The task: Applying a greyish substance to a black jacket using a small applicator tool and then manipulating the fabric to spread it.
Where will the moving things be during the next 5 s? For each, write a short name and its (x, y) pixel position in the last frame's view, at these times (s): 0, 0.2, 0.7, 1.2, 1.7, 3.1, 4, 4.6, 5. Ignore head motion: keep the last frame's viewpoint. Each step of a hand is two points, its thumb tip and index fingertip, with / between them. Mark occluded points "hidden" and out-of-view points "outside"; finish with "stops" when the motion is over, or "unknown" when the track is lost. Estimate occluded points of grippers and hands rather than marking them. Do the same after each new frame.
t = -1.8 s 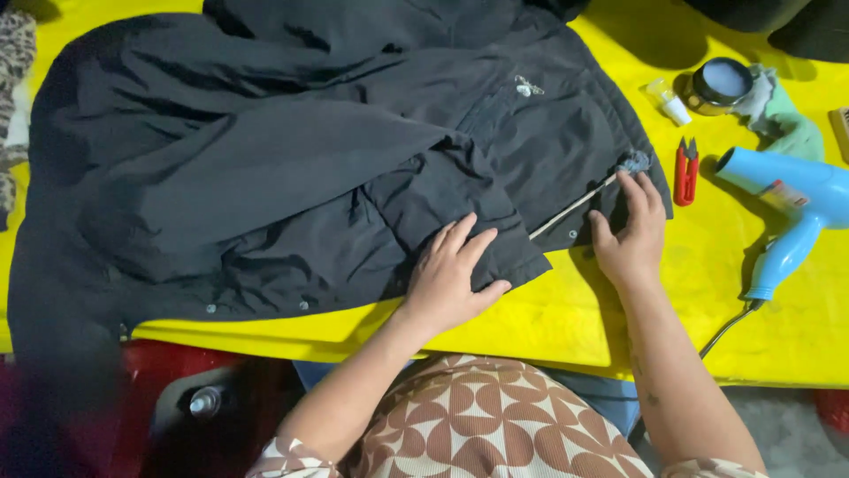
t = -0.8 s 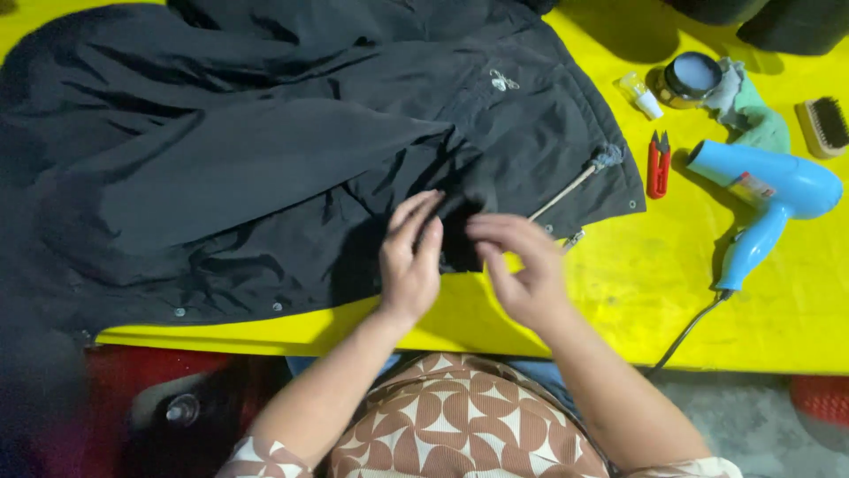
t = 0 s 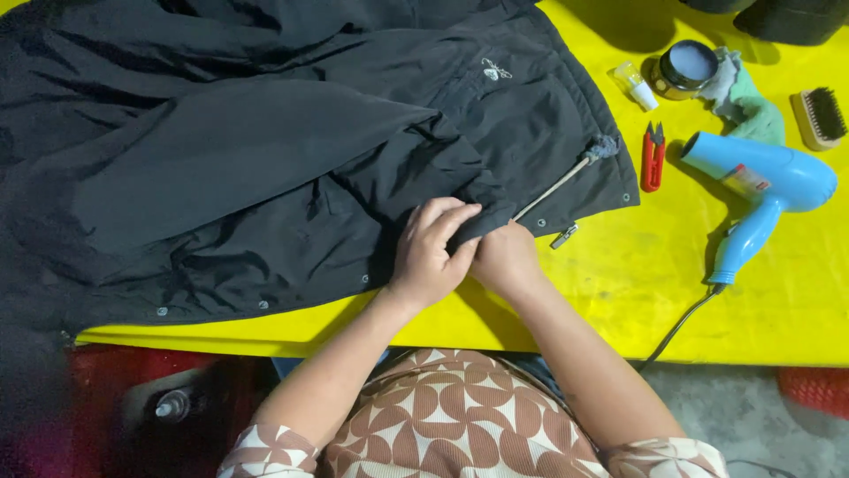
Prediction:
black jacket: (279, 139) (277, 141) (281, 142) (281, 137) (272, 136) (257, 141) (277, 139) (268, 134) (261, 135)
left hand: (479, 234)/(481, 209) (460, 223)/(462, 197) (389, 182)/(402, 162) (466, 199)/(469, 176) (371, 136)/(373, 121) (427, 225)/(418, 193) (398, 145)/(408, 148) (436, 195)/(430, 161) (537, 254)/(542, 209)
right hand: (464, 244)/(471, 224) (457, 226)/(466, 226) (468, 220)/(465, 220) (435, 236)/(443, 232) (461, 226)/(468, 238) (466, 226)/(477, 225) (438, 272)/(446, 281) (463, 199)/(470, 189) (483, 216)/(482, 204)

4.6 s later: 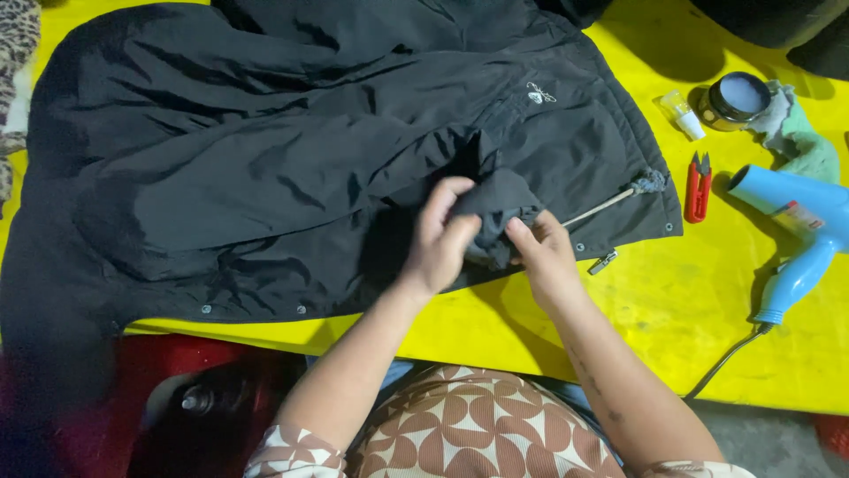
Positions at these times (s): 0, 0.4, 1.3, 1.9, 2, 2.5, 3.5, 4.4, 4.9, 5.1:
left hand: (478, 219)/(474, 184) (581, 286)/(590, 241) (486, 253)/(498, 193) (508, 266)/(504, 201) (507, 262)/(505, 231) (434, 237)/(443, 192) (529, 356)/(532, 356) (479, 248)/(434, 180) (474, 257)/(440, 192) (444, 283)/(425, 200)
right hand: (504, 224)/(509, 213) (521, 240)/(521, 229) (538, 244)/(546, 239) (520, 234)/(519, 249) (538, 242)/(522, 255) (630, 217)/(611, 210) (547, 256)/(537, 255) (470, 261)/(488, 241) (507, 270)/(501, 270) (512, 271)/(499, 272)

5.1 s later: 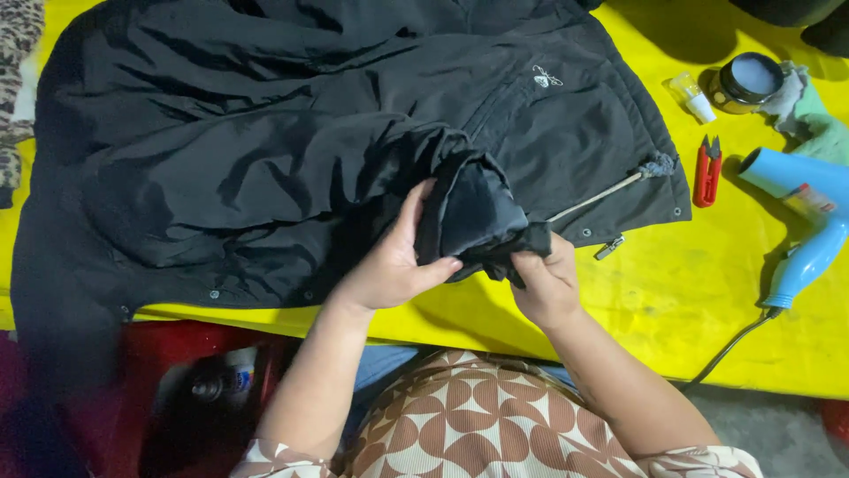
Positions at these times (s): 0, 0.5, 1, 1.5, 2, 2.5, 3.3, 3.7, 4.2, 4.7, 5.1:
cloth-tipped applicator stick: (602, 194) (602, 194) (602, 194) (602, 194) (602, 194) (602, 194) (602, 194) (602, 194) (590, 215) outside (826, 57)
left hand: (448, 265)/(428, 181) (396, 226)/(383, 223) (471, 274)/(437, 254) (342, 185)/(339, 169) (412, 244)/(449, 200) (427, 122)/(411, 140) (497, 189)/(465, 176) (477, 191)/(494, 153) (494, 189)/(485, 165) (515, 223)/(533, 198) (520, 222)/(529, 200)
right hand: (516, 253)/(503, 254) (517, 255)/(497, 257) (503, 253)/(485, 263) (473, 261)/(454, 262) (482, 263)/(486, 257) (592, 204)/(587, 202) (565, 167)/(559, 158) (563, 172)/(570, 157) (598, 216)/(592, 207) outside (811, 60)/(815, 53)

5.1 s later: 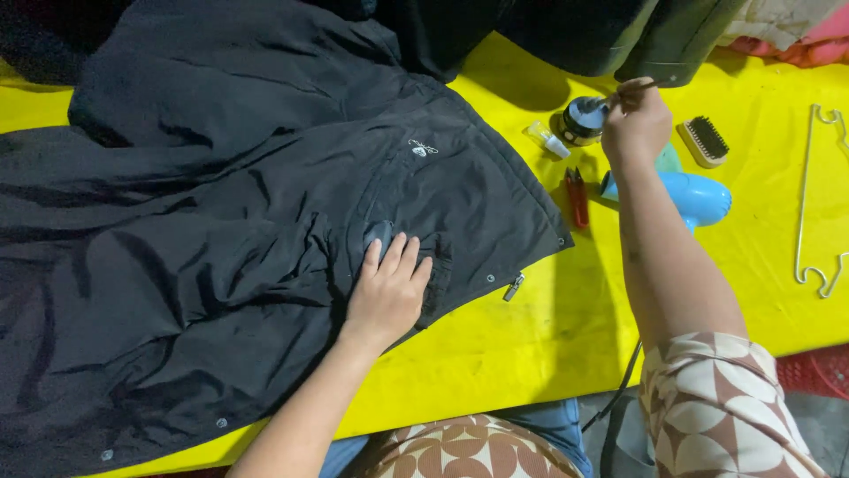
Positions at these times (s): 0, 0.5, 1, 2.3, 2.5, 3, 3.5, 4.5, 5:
black jacket: (228, 246) (222, 247) (216, 251) (214, 244) (213, 247) (214, 244) (210, 243) (203, 253) (212, 245)
cloth-tipped applicator stick: (629, 93) (616, 104) (530, 200) (515, 255) (493, 271) (499, 297) (477, 284) (479, 218) (491, 215)
left hand: (426, 282)/(430, 260) (426, 284)/(430, 267) (432, 288)/(424, 253) (420, 308)/(408, 234) stops
right hand: (617, 98)/(618, 93) (608, 121)/(604, 112) (502, 209)/(502, 210) (444, 259)/(445, 257) (426, 280)/(428, 270) (427, 296)/(424, 286) (429, 291)/(427, 285) (418, 233)/(417, 222) (447, 227)/(441, 214)

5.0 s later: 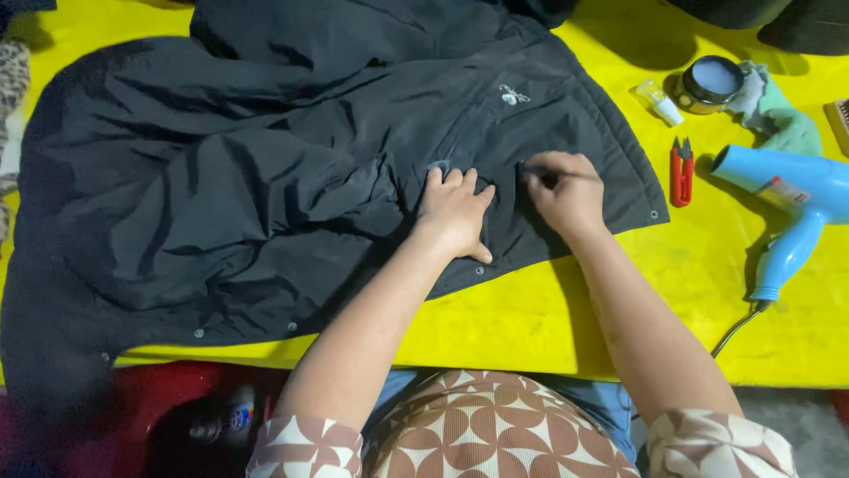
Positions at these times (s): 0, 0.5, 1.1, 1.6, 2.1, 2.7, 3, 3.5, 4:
cloth-tipped applicator stick: (581, 177) (570, 198) (560, 187) (566, 220) (559, 219) (553, 208) (557, 227) (598, 258) (592, 166)
right hand: (533, 180)/(529, 166) (513, 201)/(512, 189) (504, 196)/(503, 184) (497, 234)/(496, 221) (503, 233)/(506, 219) (500, 213)/(504, 205) (506, 221)/(503, 209) (519, 243)/(525, 230) (522, 177)/(528, 164)

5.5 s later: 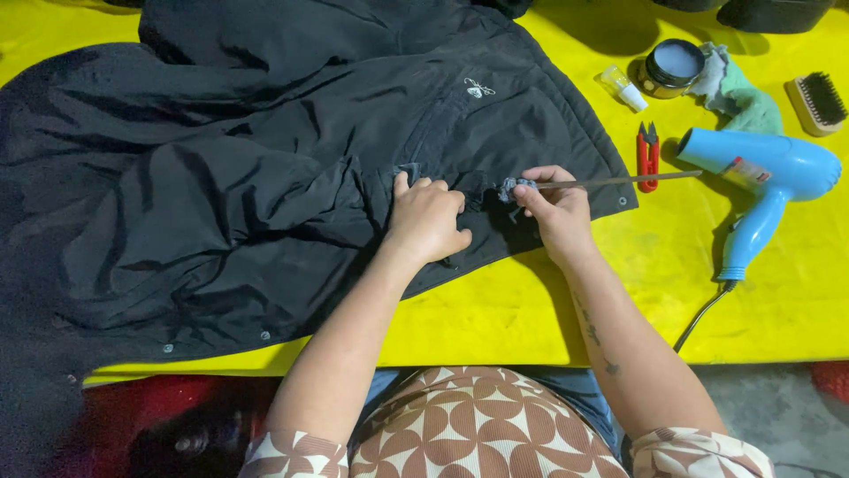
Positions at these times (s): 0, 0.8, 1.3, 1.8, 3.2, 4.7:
cloth-tipped applicator stick: (600, 182) (589, 195) (541, 185) (517, 220) (515, 220) (505, 222)
left hand: (467, 230)/(460, 212) (459, 146)/(454, 150) (458, 156)/(462, 149) (457, 166)/(455, 165) (461, 170)/(457, 171) (445, 172)/(444, 176)
right hand: (514, 186)/(524, 174) (498, 199)/(507, 181) (471, 177)/(470, 161) (474, 220)/(470, 211) (461, 252)/(460, 239) (464, 236)/(461, 224)

